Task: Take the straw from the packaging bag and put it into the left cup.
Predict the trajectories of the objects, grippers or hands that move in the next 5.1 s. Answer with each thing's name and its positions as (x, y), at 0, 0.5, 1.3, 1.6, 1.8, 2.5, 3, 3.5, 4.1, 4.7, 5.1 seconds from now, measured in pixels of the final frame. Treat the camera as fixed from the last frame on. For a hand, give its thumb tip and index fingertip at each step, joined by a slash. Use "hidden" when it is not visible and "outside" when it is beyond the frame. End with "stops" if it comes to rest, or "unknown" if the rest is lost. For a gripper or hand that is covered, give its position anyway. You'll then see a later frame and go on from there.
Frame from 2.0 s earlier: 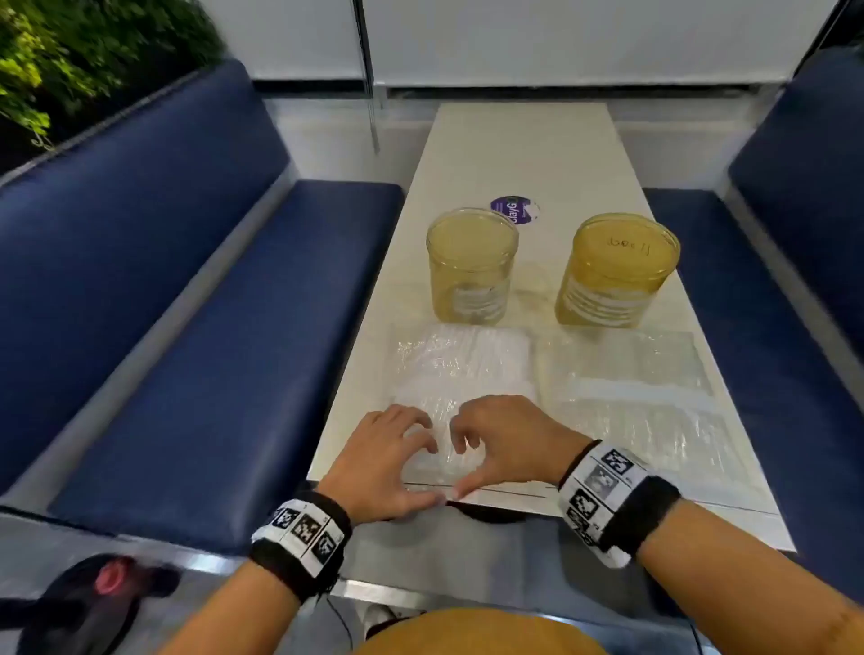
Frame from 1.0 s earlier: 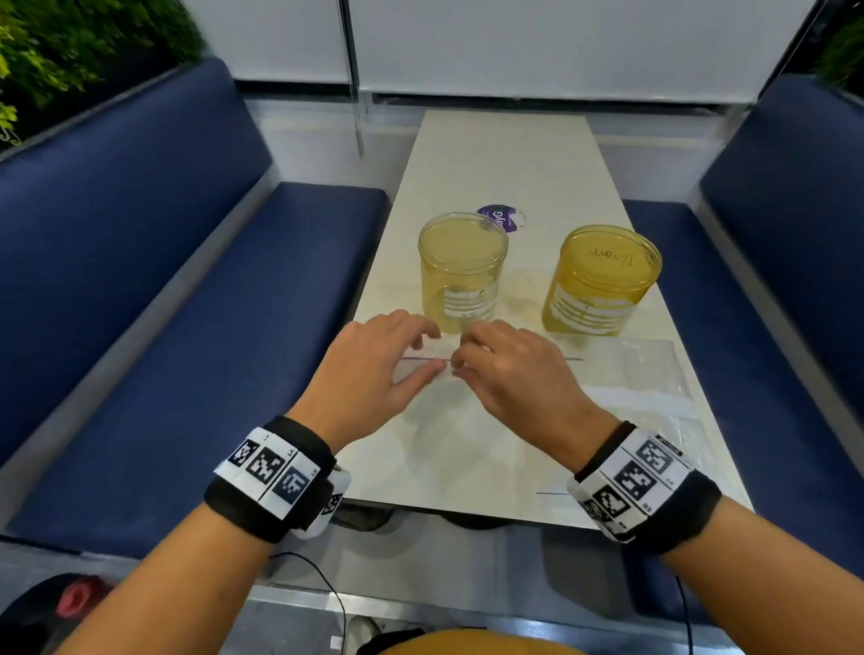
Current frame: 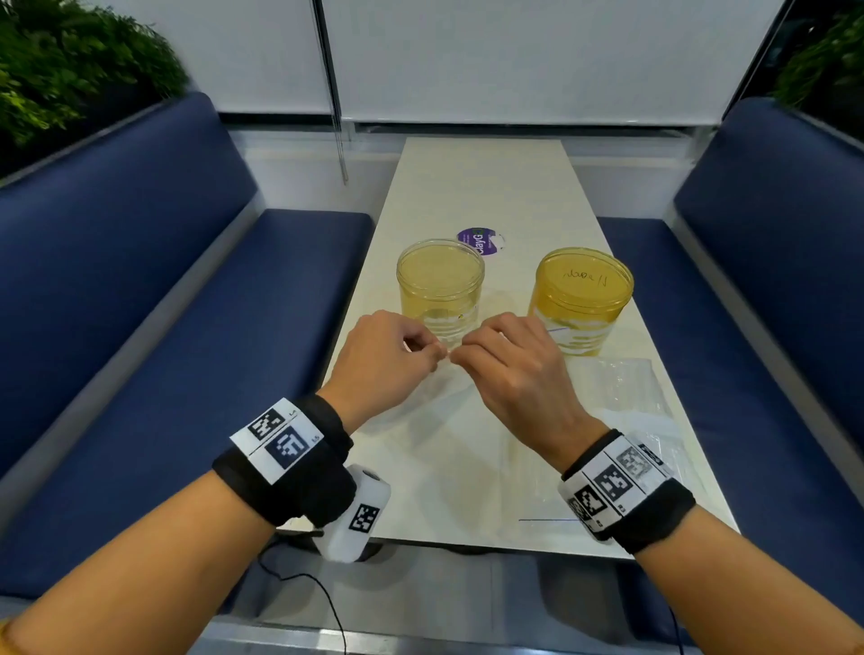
clear zip bag of white straws: (452, 385) (459, 391) (461, 381) (482, 372) (504, 370) (514, 381) (506, 416) (523, 407) (503, 415) (438, 409) (416, 404)
bunch of wrapped white straws: hidden hidden hidden hidden hidden hidden hidden (505, 362) (480, 300) (465, 158) (437, 257)
left hand: (444, 342)/(442, 358) (449, 349)/(445, 366) (400, 326)/(435, 323) (455, 334)/(448, 306) (468, 355)/(478, 300) (454, 346)/(479, 311) (486, 377)/(514, 329) (521, 412)/(505, 327) (490, 335)/(498, 314) (394, 367)/(407, 331) (364, 352)/(396, 319)
right hand: (465, 342)/(464, 351) (473, 354)/(470, 359) (511, 384)/(519, 387) (524, 345)/(556, 382) (549, 353)/(546, 326) (577, 354)/(575, 338) (482, 409)/(507, 387) (531, 363)/(529, 354) (450, 304)/(478, 334) (448, 121)/(466, 162) (419, 262)/(452, 246)

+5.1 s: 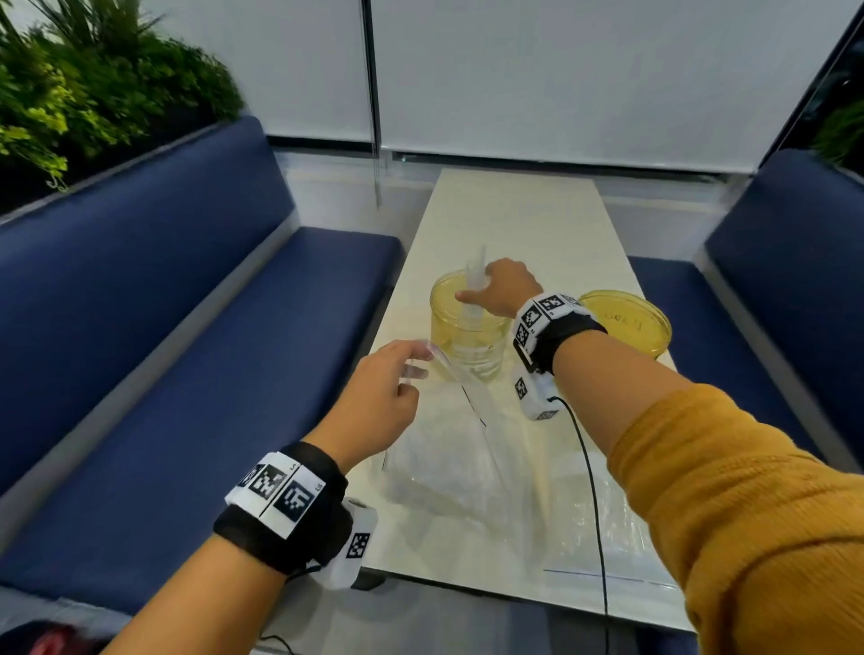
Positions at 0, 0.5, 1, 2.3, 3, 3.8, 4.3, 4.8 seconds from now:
clear zip bag of white straws: (450, 439) (484, 437) (507, 442) (490, 435) (454, 430) (484, 416) (510, 431) (534, 449)
bunch of wrapped white straws: (474, 290) (454, 304) (454, 304) hidden hidden hidden hidden hidden
bunch of wrapped white straws: hidden hidden hidden (475, 292) (478, 272) hidden hidden hidden
left hand: (401, 382)/(435, 352) (437, 369)/(464, 341) (489, 387)/(517, 353) (488, 369)/(467, 346) (440, 363)/(455, 344) (445, 367)/(471, 331) (487, 391)/(517, 349) (539, 433)/(528, 358)
right hand: (457, 295)/(488, 281) (460, 310)/(479, 328) (508, 457)/(532, 444) (452, 269)/(487, 306) (459, 262)/(482, 268) (476, 285)/(488, 298) (521, 445)/(537, 436) (531, 390)/(527, 371)

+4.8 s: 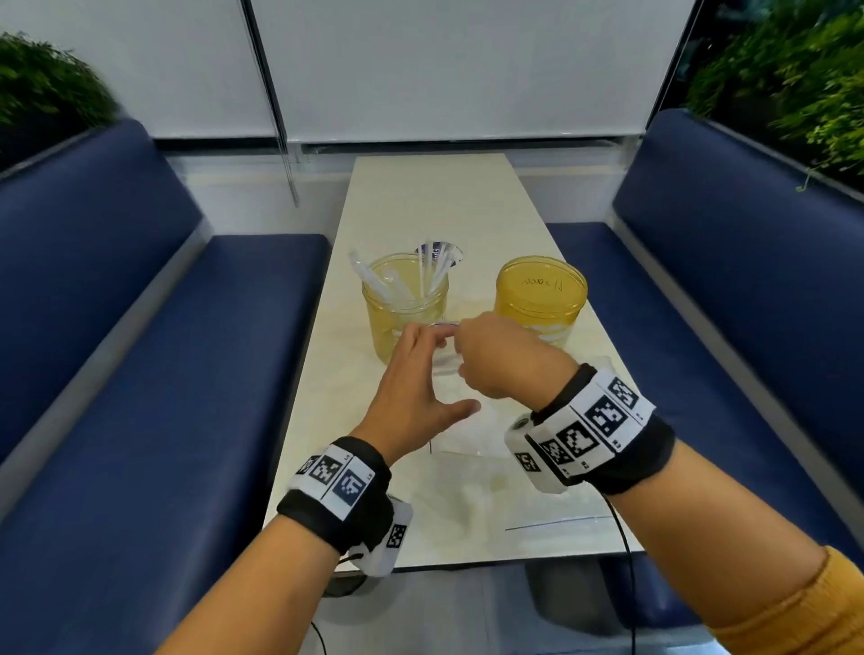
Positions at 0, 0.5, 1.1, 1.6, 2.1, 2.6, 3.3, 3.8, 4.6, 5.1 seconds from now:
clear zip bag of white straws: (475, 419) (465, 414) (429, 416) (403, 415) (413, 400) (460, 399) (482, 400) (493, 420) (455, 397) (429, 408)
bunch of wrapped white straws: (448, 362) (433, 297) (421, 184) (404, 255) hidden hidden hidden hidden hidden hidden
bunch of wrapped white straws: hidden hidden hidden hidden hidden hidden hidden (481, 356) (421, 273) (409, 144)
left hand: (478, 402)/(457, 333) (433, 334)/(439, 323) (418, 356)/(402, 336) (366, 347)/(376, 321) (372, 344)/(387, 305) (425, 345)/(446, 301) (444, 359)/(470, 314) (513, 387)/(489, 325) (445, 329)/(427, 319) (412, 347)/(398, 332)
right hand: (464, 363)/(458, 345) (400, 328)/(427, 291) (402, 141)/(424, 175) (387, 249)/(405, 253) (403, 265)/(422, 232) (449, 371)/(470, 353) (515, 415)/(511, 409) (502, 350)/(486, 330) (395, 266)/(429, 284) (397, 105)/(418, 135)

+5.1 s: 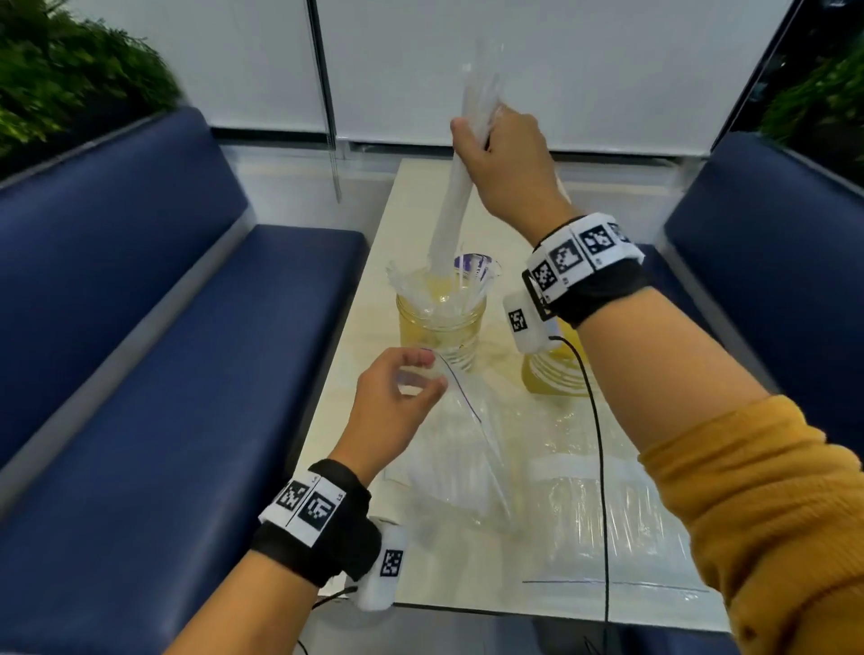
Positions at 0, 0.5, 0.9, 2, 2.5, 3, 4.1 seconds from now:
clear zip bag of white straws: (455, 443) (440, 442) (450, 437) (515, 446) (529, 453) (525, 452) (458, 439)
bunch of wrapped white straws: (464, 162) (441, 279) hidden hidden hidden hidden hidden
bunch of wrapped white straws: hidden hidden hidden hidden hidden (520, 342) (457, 178)
left hand: (444, 375)/(431, 357) (428, 373)/(426, 353) (430, 372)/(435, 347) (492, 410)/(513, 352) (517, 425)/(517, 356) (517, 361)/(509, 364) (462, 375)/(449, 349)
right hand: (457, 121)/(476, 153) (423, 276)/(454, 264) (419, 278)/(411, 251) (514, 447)/(533, 437) (553, 421)/(547, 410) (485, 337)/(516, 308) (439, 149)/(462, 175)

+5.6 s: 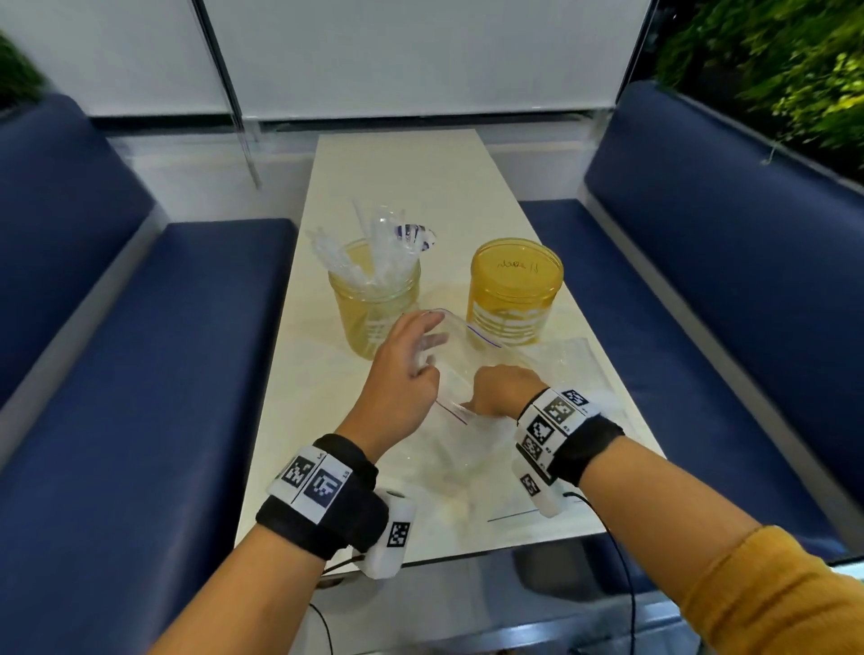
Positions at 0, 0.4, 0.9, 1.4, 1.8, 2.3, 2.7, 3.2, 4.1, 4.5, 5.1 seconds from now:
clear zip bag of white straws: (462, 392) (462, 402) (472, 412) (449, 408) (424, 400) (412, 399) (409, 402) (415, 392) (416, 389) (447, 380) (447, 397)
bunch of wrapped white straws: hidden hidden (439, 336) (387, 284) (358, 199) (356, 169) (379, 233) hidden hidden hidden hidden
left hand: (425, 364)/(447, 316) (431, 370)/(443, 315) (457, 347)/(445, 329) (398, 328)/(402, 304) (398, 330)/(377, 315) (385, 342)/(363, 316) (382, 345)/(364, 316) (385, 339)/(367, 311) (373, 343)/(373, 308) (397, 352)/(409, 309) (414, 371)/(428, 322)
right hand: (457, 404)/(485, 390) (473, 375)/(480, 374) (439, 335)/(440, 313) (357, 313)/(385, 316) (322, 167)/(365, 199) (331, 144)/(358, 159) (350, 229)/(391, 212) (343, 210)/(352, 213) (373, 221)/(388, 223) (418, 249)/(440, 274) (453, 420)/(467, 405)

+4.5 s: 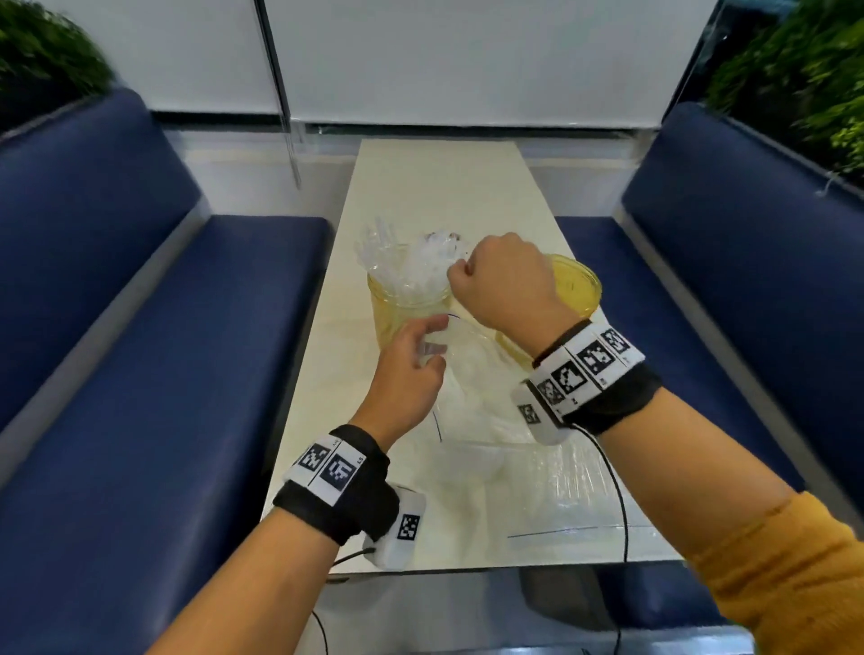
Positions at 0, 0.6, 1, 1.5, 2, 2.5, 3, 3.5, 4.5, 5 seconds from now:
clear zip bag of white straws: (479, 392) (478, 408) (488, 415) (493, 419) (461, 423) (448, 420) (440, 419) (456, 409) (486, 415) (483, 410)
bunch of wrapped white straws: hidden hidden hidden (466, 356) (404, 294) (424, 99) (416, 241) hidden hidden hidden
left hand: (433, 359)/(447, 317) (447, 379)/(465, 332) (477, 399)/(473, 332) (472, 344)/(466, 341) (438, 336)/(433, 322) (437, 361)/(421, 338) (424, 358)/(413, 337) (435, 353)/(422, 331) (433, 376)/(454, 328) (440, 384)/(463, 338)
right hand: (462, 260)/(482, 286) (479, 431)/(494, 418) (493, 402)/(495, 395) (459, 336)/(466, 305) (388, 301)/(419, 316) (411, 39)/(428, 77) (395, 238)/(429, 232) (396, 236)/(391, 231) (463, 335)/(480, 345) (475, 436)/(495, 430)

